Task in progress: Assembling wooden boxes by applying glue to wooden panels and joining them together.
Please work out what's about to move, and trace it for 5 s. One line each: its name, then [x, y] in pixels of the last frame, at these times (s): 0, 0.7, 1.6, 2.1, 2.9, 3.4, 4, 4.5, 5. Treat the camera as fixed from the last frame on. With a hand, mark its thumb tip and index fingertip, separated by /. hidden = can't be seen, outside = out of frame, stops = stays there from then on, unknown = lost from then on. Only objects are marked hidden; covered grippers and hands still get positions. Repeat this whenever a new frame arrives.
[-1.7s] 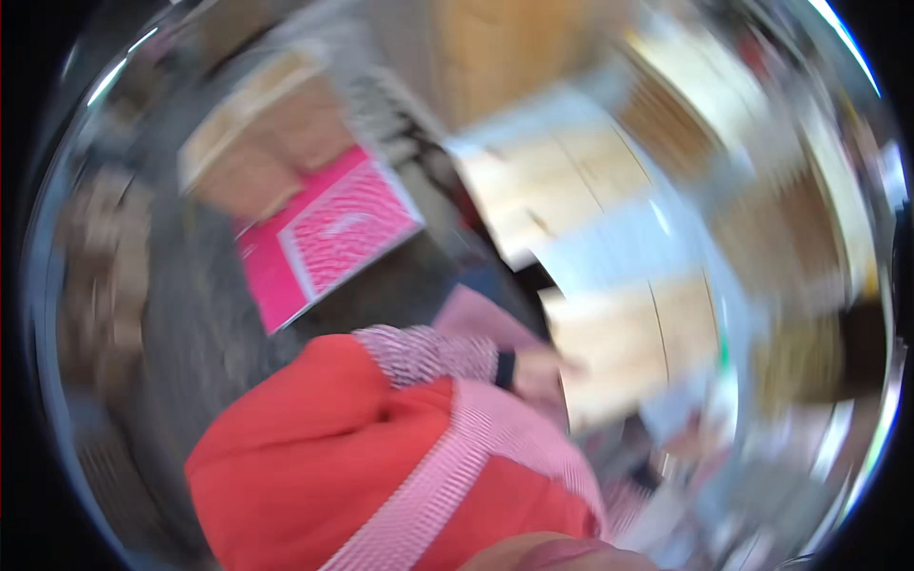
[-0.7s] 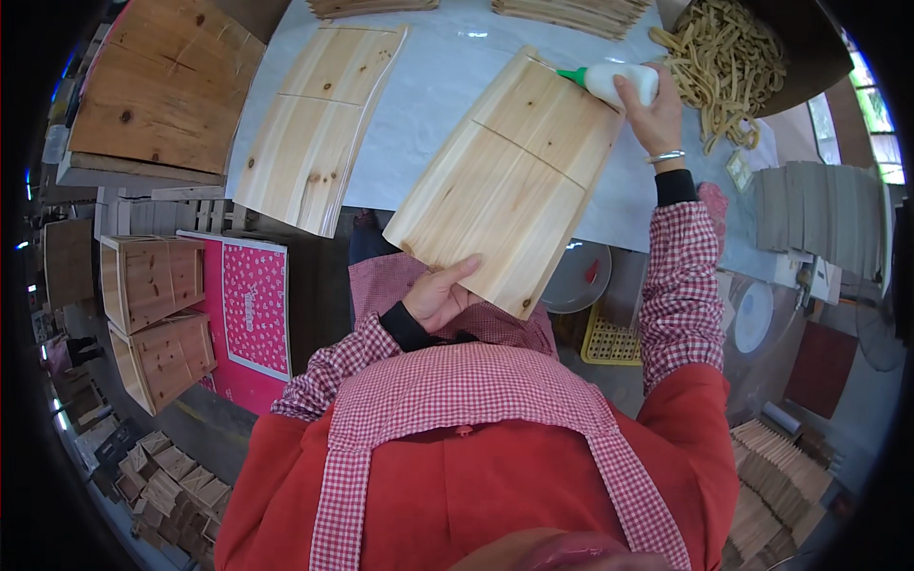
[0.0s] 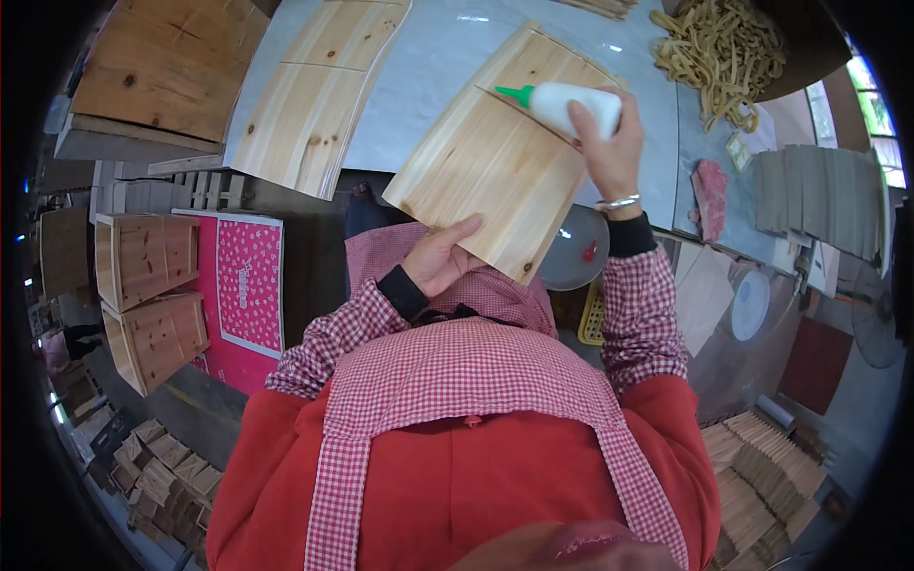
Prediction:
grooved pine side panel: [503, 154] [510, 153] [515, 141] [499, 117] [495, 92] [483, 123] [471, 103] [468, 95] [465, 85]
white glue bottle with green nozzle: [568, 108] [654, 184] [702, 110] [671, 191] [647, 254] [712, 126] [727, 153] [748, 202] [751, 207]
pink rag: [710, 197] [710, 197] [710, 197] [710, 197] [710, 197] [710, 197] [710, 197] [710, 197] [615, 61]
left hand: [479, 216]/[490, 205] [472, 212]/[484, 199] [442, 200]/[463, 186] [444, 163]/[465, 148] [443, 144]/[463, 129] [409, 191]/[430, 170] [400, 179]/[428, 165] unknown
right hand: [571, 106]/[597, 95] [658, 176]/[674, 163] [706, 102]/[709, 113] [678, 167]/[683, 162] [647, 230]/[657, 211] [711, 118]/[712, 124] [719, 148]/[729, 158] [737, 195]/[753, 200] [603, 82]/[601, 63]

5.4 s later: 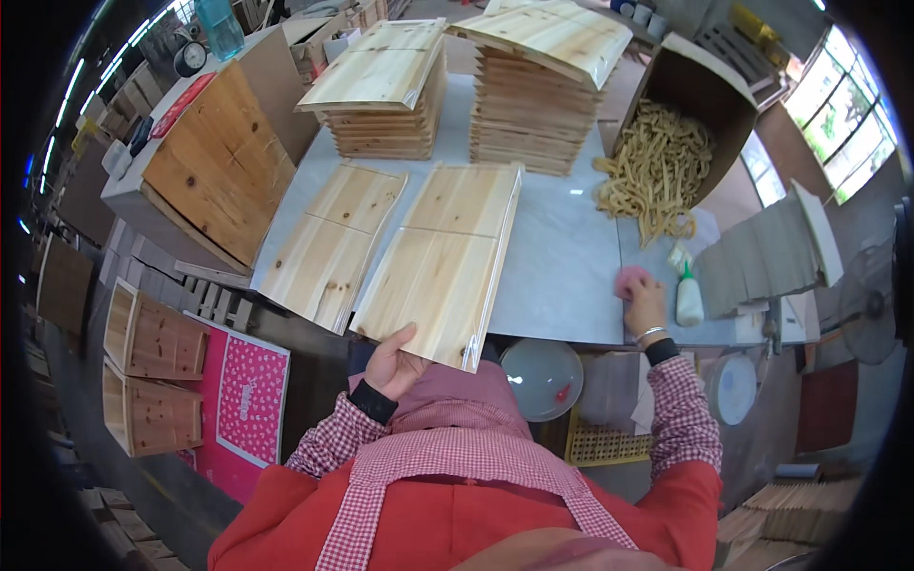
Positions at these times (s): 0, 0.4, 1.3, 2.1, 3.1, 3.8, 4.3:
grooved pine side panel: [443, 260] [444, 275] [377, 290] [419, 239] [449, 233] [459, 230] [456, 230]
pink rag: [630, 281] [639, 287] [657, 299] stops
grooved knotty pine panel: [543, 36] [540, 28] [541, 284] [510, 275] [516, 284] stops
thin square plywood board: hidden hidden hidden hidden [806, 226] [803, 208] [645, 147]
left hand: [408, 326]/[424, 310] [437, 333]/[448, 321] [382, 365]/[373, 336] [423, 309]/[416, 296] [436, 317]/[429, 303] [453, 318]/[443, 320] [451, 315]/[439, 318]
right hand: [632, 298]/[626, 287] [536, 75]/[531, 28] [566, 355]/[549, 327] [519, 355]/[500, 326] [674, 262]/[673, 268] [808, 238]/[807, 235] [694, 149]/[684, 130]

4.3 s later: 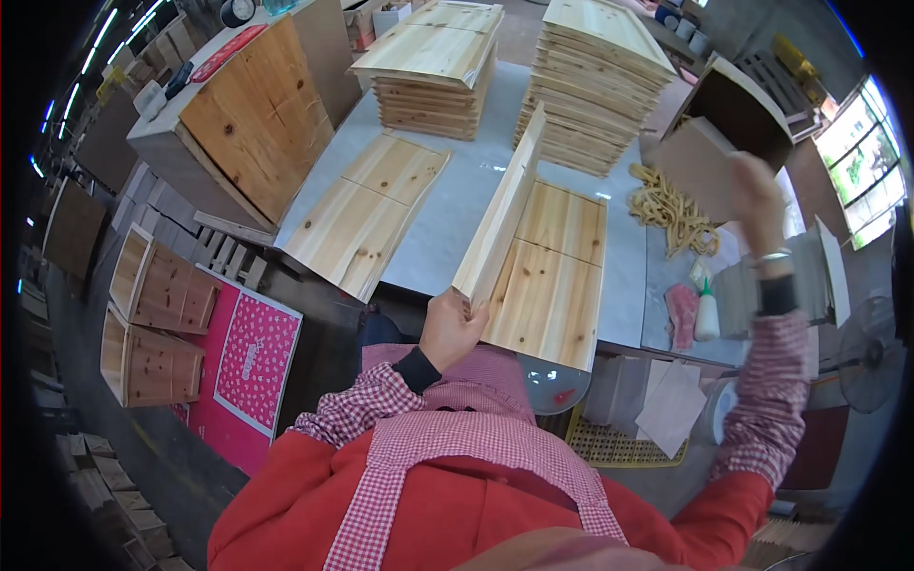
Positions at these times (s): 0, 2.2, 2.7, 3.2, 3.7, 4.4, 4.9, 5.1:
grooved pine side panel: [503, 217] hidden [475, 232] [489, 232] [453, 226] [470, 232] [483, 240] [485, 243]
thin square plywood board: [700, 168] [580, 169] [578, 163] [577, 163] [589, 174] stops
thin brownish plywood board: hidden hidden hidden hidden hidden [736, 405] [587, 231] [579, 231]
right hand: [744, 179]/[738, 159] [619, 162]/[617, 157] [584, 159]/[605, 150] [581, 159]/[598, 148] [687, 293]/[713, 285] [734, 448]/[738, 445] [646, 237]/[648, 226] [627, 227]/[629, 220]

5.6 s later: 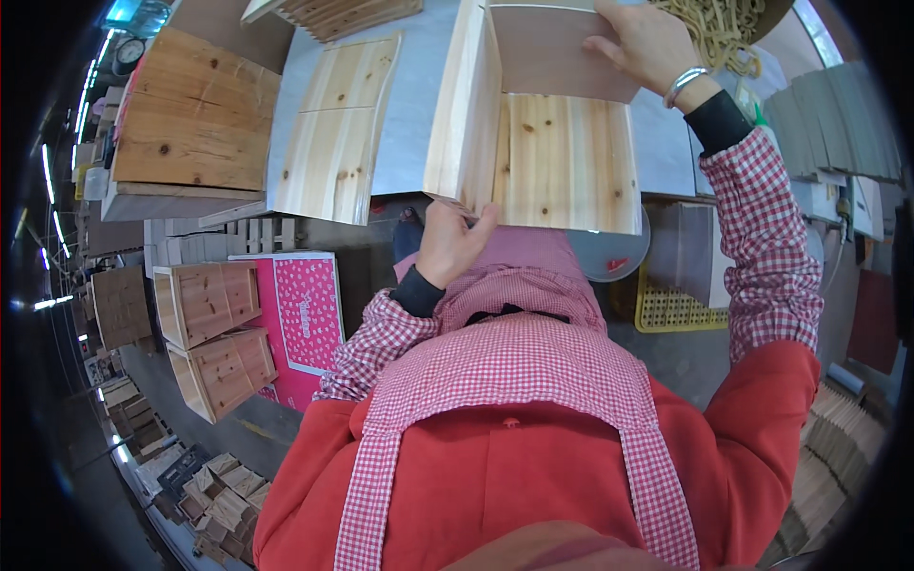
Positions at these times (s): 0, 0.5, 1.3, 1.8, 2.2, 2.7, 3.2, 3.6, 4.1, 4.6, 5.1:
grooved pine side panel: [468, 107] [465, 102] [428, 114] [428, 114] [428, 114] [428, 114] [434, 108] [431, 105] [437, 109] [447, 102] [450, 102]
grooved pine side panel: hidden hidden outside outside outside [798, 153] [720, 124] [719, 108] [702, 98] [689, 86] [687, 89]
left hand: [493, 204]/[484, 203] [491, 210]/[478, 219] outside [184, 57]/[187, 35] [272, 49]/outside outside outside outside outside outside outside
right hand: [601, 34]/[606, 18] [585, 36]/[604, 23] [660, 44]/[661, 9] [576, 65]/[577, 7] [380, 100]/outside [758, 250]/[782, 230] [698, 213]/[714, 185] [690, 204]/[697, 188] [676, 209]/[680, 198] [671, 213]/[678, 209] [669, 210]/[676, 208]

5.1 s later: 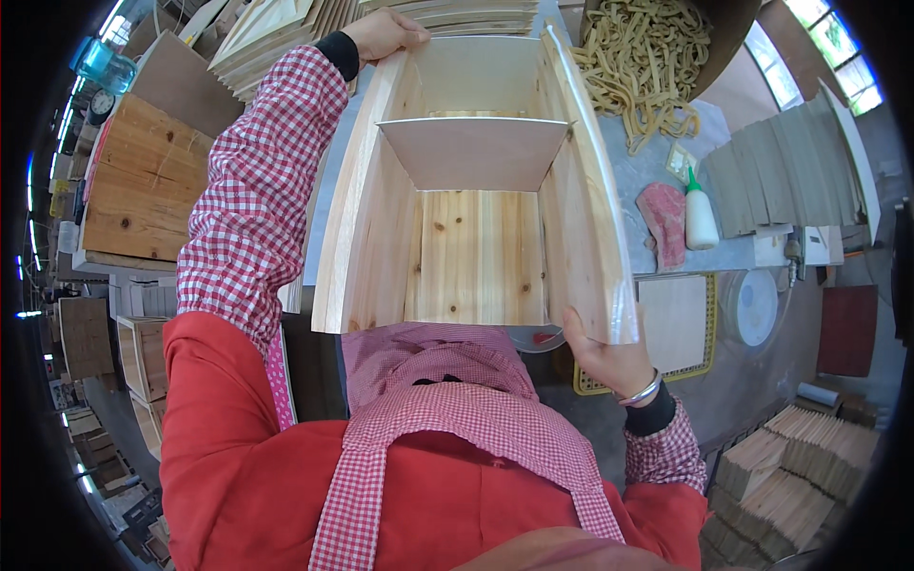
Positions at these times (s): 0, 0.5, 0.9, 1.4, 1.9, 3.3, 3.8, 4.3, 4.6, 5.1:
grooved pine side panel: [371, 200] [373, 208] [362, 234] [362, 253] [368, 246] [365, 240] [365, 240] [365, 240] [365, 240] [372, 312]
thin brownish plywood board: [476, 153] [476, 153] [477, 155] [473, 163] [475, 156] [457, 165] [457, 165] [457, 165] hidden hidden
grooved pine side panel: [583, 197] [568, 213] [541, 248] [508, 272] [516, 279] [467, 391] stops
framed pine panel: hidden hidden hidden hidden hidden [275, 226] [168, 269] [463, 145] [467, 174] [431, 202]
left hand: [428, 38]/[429, 40] [437, 48]/[436, 47] [443, 111]/[439, 107] [449, 112]/[421, 121] [449, 109]/[435, 108] [267, 279]/[280, 271] [219, 344]/[192, 313] [469, 303]/[464, 267] [372, 333]/[317, 262] [379, 301]/[359, 249]
right hand: [570, 310]/[579, 306] [568, 318]/[581, 280] [571, 306]/[577, 292] [571, 306]/[583, 276] [571, 305]/[582, 271] [722, 267]/[705, 249] [516, 514]/[523, 534] [573, 290]/[523, 228] [558, 288]/[504, 241] [542, 278]/[481, 234]

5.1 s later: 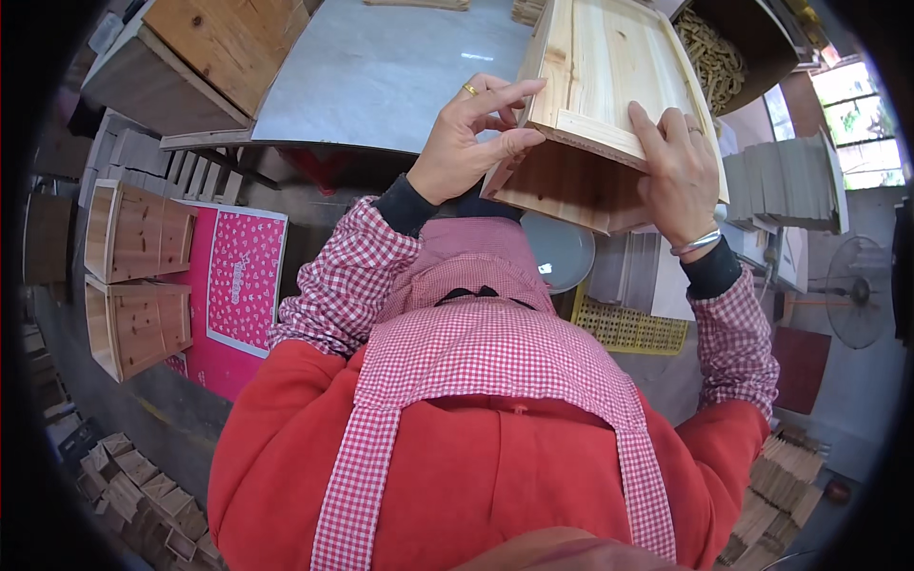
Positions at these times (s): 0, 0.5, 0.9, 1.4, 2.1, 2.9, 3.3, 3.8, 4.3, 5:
grooved pine side panel: [511, 154] [511, 150] [527, 163] [528, 159] [528, 151] [528, 151] [528, 151] [528, 151] [484, 160] hidden
grooved pine side panel: [628, 207] [658, 215] [678, 220] [664, 217] [648, 213] [648, 213] [648, 213] [648, 213] [640, 215] hidden
framed pine panel: [617, 79] [624, 98] [647, 106] [632, 76] [613, 74] stops
wide tan rubber band: hidden hidden hidden hidden [694, 117] [729, 55] [669, 212] [564, 204] [581, 134] [582, 116]
left hand: [531, 142]/[542, 89] [507, 125]/[517, 78] [497, 131]/[513, 86] [469, 136]/[473, 80] [404, 124]/[415, 105] [564, 84]/outside [558, 268]/[524, 230] [426, 172]/[423, 162] [420, 197]/[444, 177] [677, 207]/[711, 199]
right hand: [662, 159]/[640, 112] [633, 146]/[629, 111] [684, 208]/[713, 170] [688, 190]/[700, 156] [674, 128]/[685, 137] [731, 45]/[740, 64] [658, 217]/[678, 214] [693, 238]/[695, 242] [629, 231]/[632, 226] [657, 190]/[667, 174]

